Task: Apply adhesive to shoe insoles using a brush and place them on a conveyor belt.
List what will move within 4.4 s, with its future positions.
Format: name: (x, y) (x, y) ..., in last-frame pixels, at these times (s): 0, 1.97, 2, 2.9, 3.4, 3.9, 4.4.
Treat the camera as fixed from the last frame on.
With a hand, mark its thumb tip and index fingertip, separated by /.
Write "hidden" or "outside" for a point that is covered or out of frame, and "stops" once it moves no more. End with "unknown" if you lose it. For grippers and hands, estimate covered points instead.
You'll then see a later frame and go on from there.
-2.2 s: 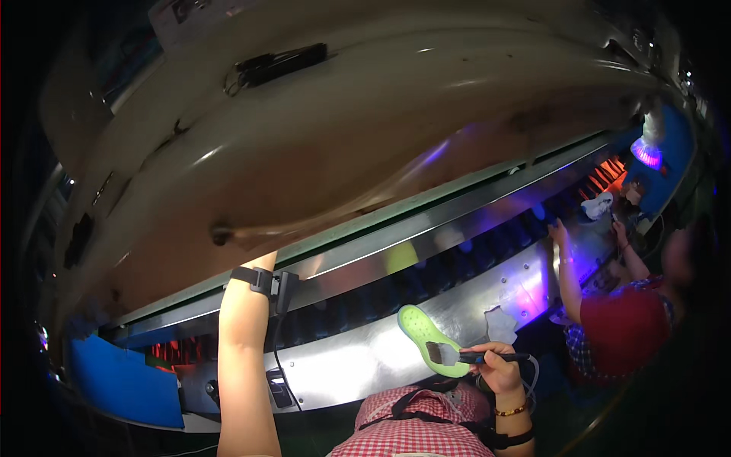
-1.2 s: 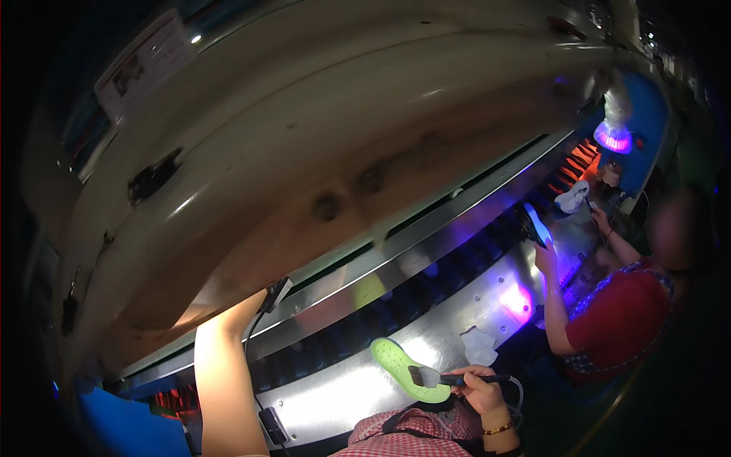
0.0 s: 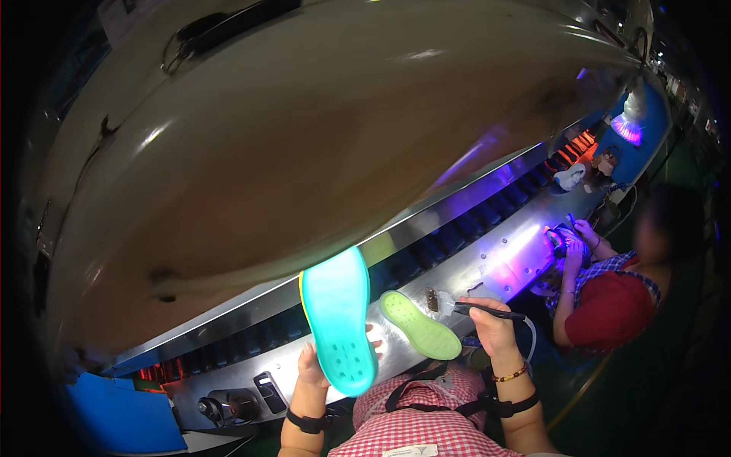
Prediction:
black-handled glue brush with tube: (468, 308) (361, 424) (362, 413) (416, 397) (442, 391) (447, 377) (403, 382)
turquoise sole with yellow edge: (339, 320) (268, 379) (269, 378) (362, 327) (411, 358) (381, 372) (353, 372)
left hand: (329, 349)/(358, 319) (230, 383)/(267, 355) (229, 383)/(265, 354) (325, 364)/(360, 341) (375, 369)/(401, 354) (338, 375)/(373, 363) (293, 357)/(347, 331)
right hand: (473, 314)/(469, 301) (353, 430)/(336, 423) (354, 420)/(338, 412) (418, 406)/(401, 398) (444, 397)/(424, 399) (447, 384)/(430, 381) (408, 390)/(394, 379)

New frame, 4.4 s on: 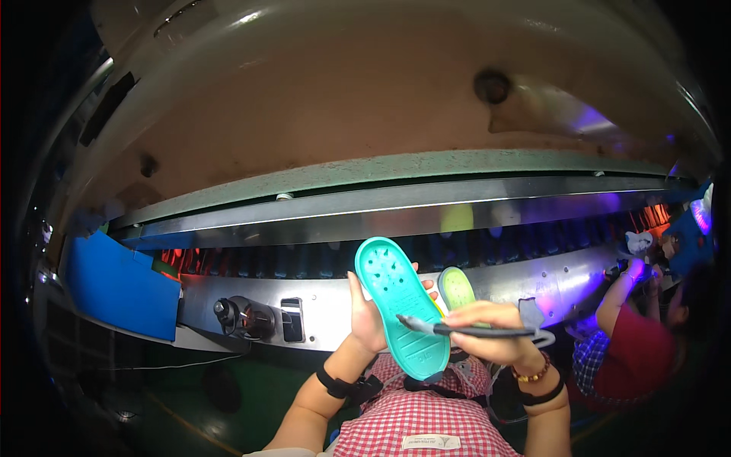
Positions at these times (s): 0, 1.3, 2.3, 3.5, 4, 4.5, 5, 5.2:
black-handled glue brush with tube: (459, 330) (455, 326) (471, 354) (465, 322) (477, 332) (541, 333) (534, 355) (539, 358)
turquoise sole with yellow edge: (402, 308) (410, 256) (449, 276) (443, 296) (435, 302) hidden hidden hidden
left hand: (348, 271)/(416, 265) (350, 281)/(409, 256) (401, 278)/(436, 277) (409, 292)/(437, 289) (420, 296)/(437, 293) (417, 151)/(448, 151) (538, 148)/(520, 115) (524, 152)/(508, 147)
right hand: (459, 342)/(454, 323) (462, 340)/(453, 322) (462, 371)/(451, 359) (467, 321)/(460, 313) (464, 327)/(461, 316) (550, 341)/(544, 324) (530, 362)/(535, 350) (539, 363)/(543, 352)

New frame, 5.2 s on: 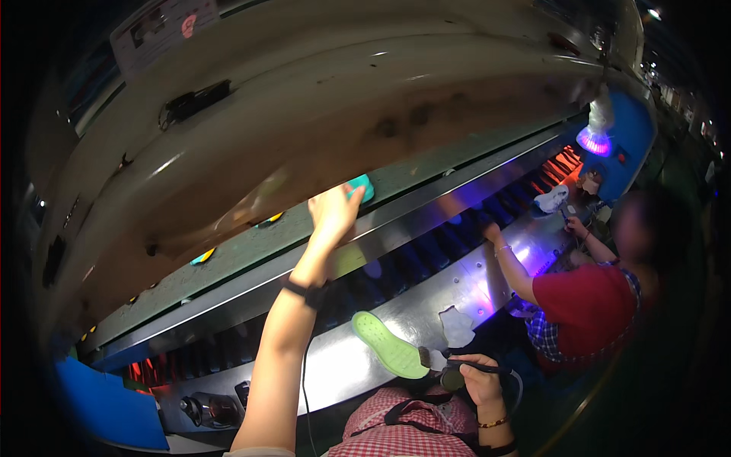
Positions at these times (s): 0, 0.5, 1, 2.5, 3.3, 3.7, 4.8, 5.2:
black-handled glue brush with tube: (459, 364) (458, 340) (389, 331) (377, 375) (369, 369) (382, 381) (343, 373) (342, 384)
turquoise sole with yellow edge: (359, 187) (328, 270) (361, 352) (286, 328) (357, 320) (366, 356) (304, 340) (290, 337)
left hand: (361, 191)/(347, 194) (313, 318)/(327, 293) (319, 332)/(366, 324) (241, 328)/(288, 302) (315, 336)/(347, 327) (335, 353)/(360, 354) (260, 329)/(300, 309) (245, 330)/(281, 301)
right hand: (462, 369)/(460, 358) (459, 342)/(457, 332) (385, 335)/(382, 325) (370, 385)/(359, 376) (369, 377)/(357, 365) (384, 389)/(367, 385) (340, 376)/(333, 368) (332, 390)/(320, 379)

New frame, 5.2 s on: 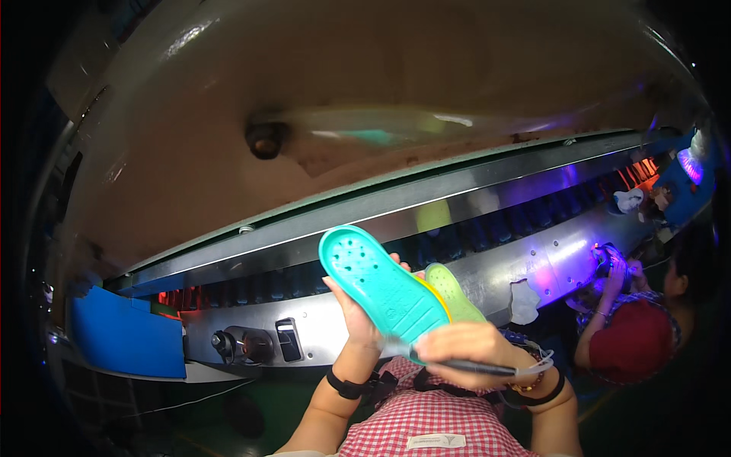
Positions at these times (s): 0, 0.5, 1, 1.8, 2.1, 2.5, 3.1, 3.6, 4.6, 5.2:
black-handled glue brush with tube: (451, 362) (460, 347) (441, 362) (464, 377) (479, 373) (477, 350) (511, 346) (530, 327) (451, 298) (451, 310)
turquoise sole with yellow edge: (384, 292) (371, 278) (393, 251) (455, 312) (451, 324) (439, 311) (427, 291) (413, 229) (382, 114) (382, 114)
left hand: (326, 278)/(380, 247) (306, 264)/(367, 233) (350, 280)/(402, 257) (425, 303)/(450, 299) (428, 316)/(446, 314) (416, 310)/(438, 303) (389, 297)/(419, 281) (431, 269)/(463, 252) (342, 383)/(336, 368) (266, 308)/(271, 292)
right hand: (435, 367)/(427, 354) (465, 345)/(457, 329) (443, 350)/(437, 335) (473, 370)/(455, 369) (494, 366)/(471, 366) (490, 358)/(476, 342) (511, 355)/(503, 340) (525, 329)/(516, 319) (462, 298)/(453, 297) (417, 401)/(419, 403)

